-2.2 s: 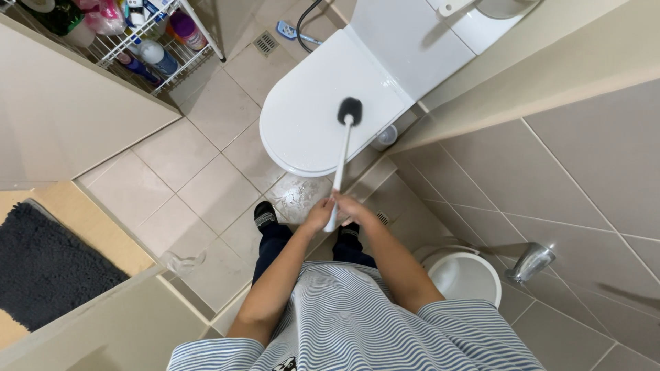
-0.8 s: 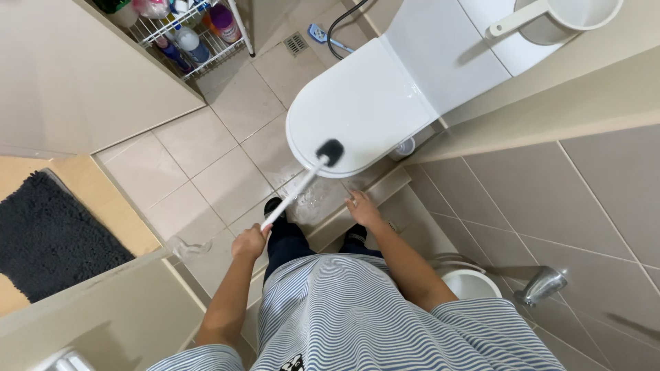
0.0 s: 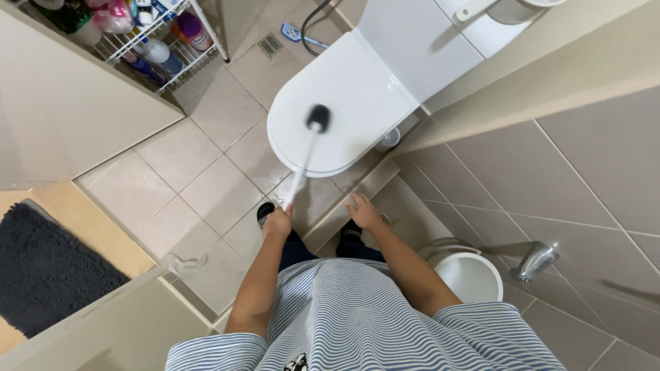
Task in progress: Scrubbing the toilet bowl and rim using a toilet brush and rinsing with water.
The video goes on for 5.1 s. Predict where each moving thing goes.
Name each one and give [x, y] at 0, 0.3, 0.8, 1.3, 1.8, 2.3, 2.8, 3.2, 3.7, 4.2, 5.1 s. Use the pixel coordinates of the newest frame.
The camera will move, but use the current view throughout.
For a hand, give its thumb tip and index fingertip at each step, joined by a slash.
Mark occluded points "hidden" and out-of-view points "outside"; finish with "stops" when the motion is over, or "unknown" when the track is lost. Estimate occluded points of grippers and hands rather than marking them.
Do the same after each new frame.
white toilet brush with black head: [303, 163] [306, 168] [318, 175] [325, 154] [330, 144] [339, 137] [343, 124] [331, 88] [320, 95] [292, 109] [299, 142]
left hand: [289, 202]/[283, 212] [284, 200]/[273, 208] [288, 198]/[276, 201] [295, 180]/[284, 189] [299, 171]/[286, 178] [309, 159]/[296, 167] [314, 143]/[300, 153] [313, 122]/[303, 134] [306, 131]/[298, 147] [286, 148]/[279, 164] [276, 177]/[266, 187]
right hand: [346, 203]/[352, 192] [347, 201]/[354, 189] [329, 209]/[338, 195] [351, 178]/[358, 157] [350, 181]/[357, 161] [351, 176]/[361, 157] [353, 177]/[364, 159] [359, 175]/[370, 160] [356, 179]/[367, 164] [345, 190]/[354, 174] [330, 196]/[335, 179]

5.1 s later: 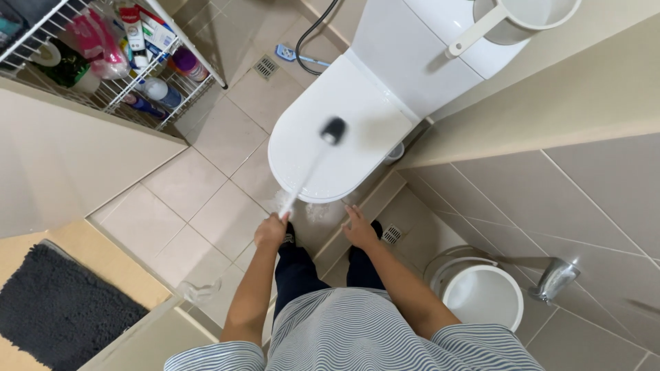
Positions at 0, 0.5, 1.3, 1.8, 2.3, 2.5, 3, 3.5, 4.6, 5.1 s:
white toilet brush with black head: [307, 173] [320, 194] [273, 181] [270, 192] [269, 202] [291, 222] [293, 228] [315, 184] [307, 146] [308, 132]
left hand: [287, 212]/[277, 221] [295, 228]/[284, 233] [273, 222]/[271, 234] [267, 237]/[262, 248] [262, 247]/[259, 259] [269, 263]/[260, 270] [266, 267]/[255, 272] [300, 222]/[294, 231] [298, 183]/[292, 196] [302, 171]/[296, 185]
right hand: [343, 224]/[346, 206] [342, 223]/[346, 203] [343, 224]/[346, 205] [348, 224]/[350, 206] [340, 219]/[341, 199] [341, 216]/[343, 193] [342, 219]/[343, 196] [346, 220]/[351, 198] [367, 210]/[361, 187] [358, 204]/[362, 176]

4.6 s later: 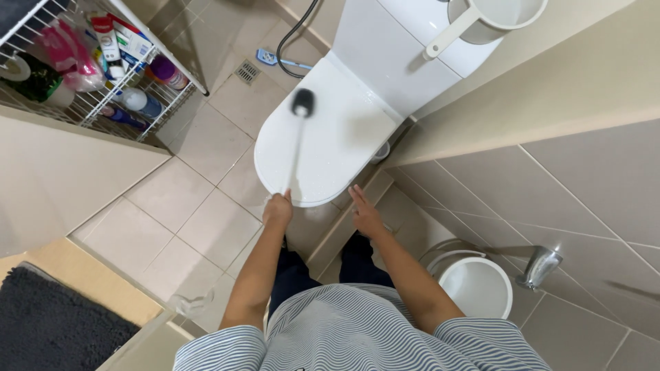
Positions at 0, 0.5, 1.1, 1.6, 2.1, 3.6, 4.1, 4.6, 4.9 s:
white toilet brush with black head: [294, 150] [294, 137] [317, 122] [290, 121] [274, 152] [335, 169] [319, 194] [339, 167] [356, 144]
left hand: [287, 188]/[282, 201] [290, 176]/[285, 190] [307, 158]/[299, 173] [288, 161]/[280, 175] [276, 196]/[270, 209] [326, 238]/[322, 225] [299, 235]/[300, 231] [295, 239]/[297, 236] [294, 237]/[295, 234]
right hand: [357, 211]/[350, 189] [348, 206]/[350, 178] [366, 198]/[371, 173] [364, 201]/[367, 177] [350, 209]/[349, 186] [352, 214]/[355, 212] [351, 225]/[359, 223] [362, 203]/[372, 203] [373, 181]/[382, 184]

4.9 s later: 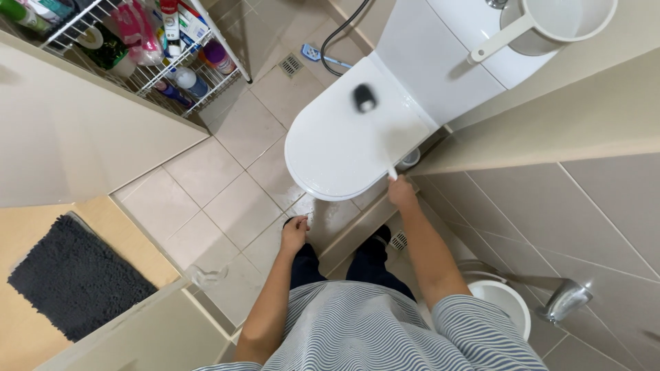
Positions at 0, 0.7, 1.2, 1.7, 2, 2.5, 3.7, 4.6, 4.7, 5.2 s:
white toilet brush with black head: [378, 137] [389, 112] [384, 105] [389, 144] [353, 180] [371, 175] [372, 208] [364, 166] [391, 152] [373, 148]
left hand: [305, 220]/[307, 218] [302, 228]/[303, 226] [306, 228]/[309, 226] [306, 227]/[310, 226] [307, 222]/[312, 222] [311, 219]/[315, 220] [317, 214]/[320, 214] [310, 218]/[312, 214] stops
right hand: [390, 176]/[398, 181] [385, 145]/[388, 155] [384, 139]/[392, 146] [397, 188]/[404, 192] [387, 210]/[394, 212] [391, 216]/[398, 218] [402, 246]/[408, 247] [389, 202]/[397, 205] [396, 191]/[401, 198] [388, 185]/[394, 190]

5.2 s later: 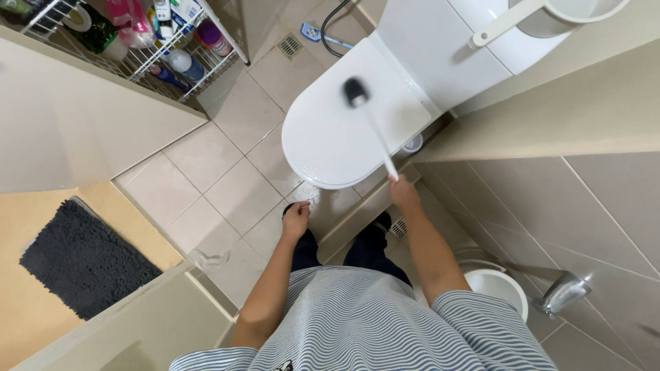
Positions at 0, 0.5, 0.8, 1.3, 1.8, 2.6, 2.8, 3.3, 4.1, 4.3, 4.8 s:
white toilet brush with black head: [376, 136] [362, 136] [349, 139] [368, 128] [393, 112] [351, 136] [391, 111] [371, 115] [365, 129] [362, 137] [344, 145]
left hand: [307, 206]/[308, 204] [303, 205]/[304, 202] [302, 206]/[303, 205] [303, 207]/[304, 205] [302, 208]/[304, 207] [302, 201]/[301, 197] [303, 204]/[296, 203] [304, 189]/[305, 190] [298, 178]/[300, 175] [299, 178]/[300, 175] [307, 188]/[300, 190]
right hand: [391, 175]/[398, 180] [388, 170]/[397, 175] [375, 171]/[386, 174] [380, 176]/[380, 172] [396, 157]/[400, 156] [380, 170]/[386, 167] [399, 151]/[405, 151] [387, 155]/[394, 157] [382, 171]/[390, 167] [392, 173]/[400, 171] [375, 179]/[383, 179]

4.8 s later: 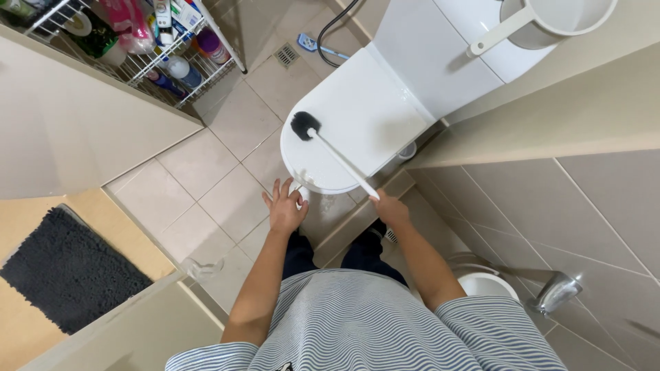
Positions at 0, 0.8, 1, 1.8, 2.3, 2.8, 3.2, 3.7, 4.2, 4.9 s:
white toilet brush with black head: [341, 161] [363, 116] [378, 121] [349, 182] [350, 196] [371, 195] [415, 184] [418, 182] [376, 174] [390, 141]
right hand: [373, 194]/[380, 194] [378, 158]/[389, 156] [383, 169]/[391, 172] [381, 221]/[389, 221] [383, 226]/[392, 233] [399, 230]/[402, 237] [420, 224]/[424, 237] [424, 225]/[428, 236] [403, 206]/[413, 215] [389, 177]/[395, 192]

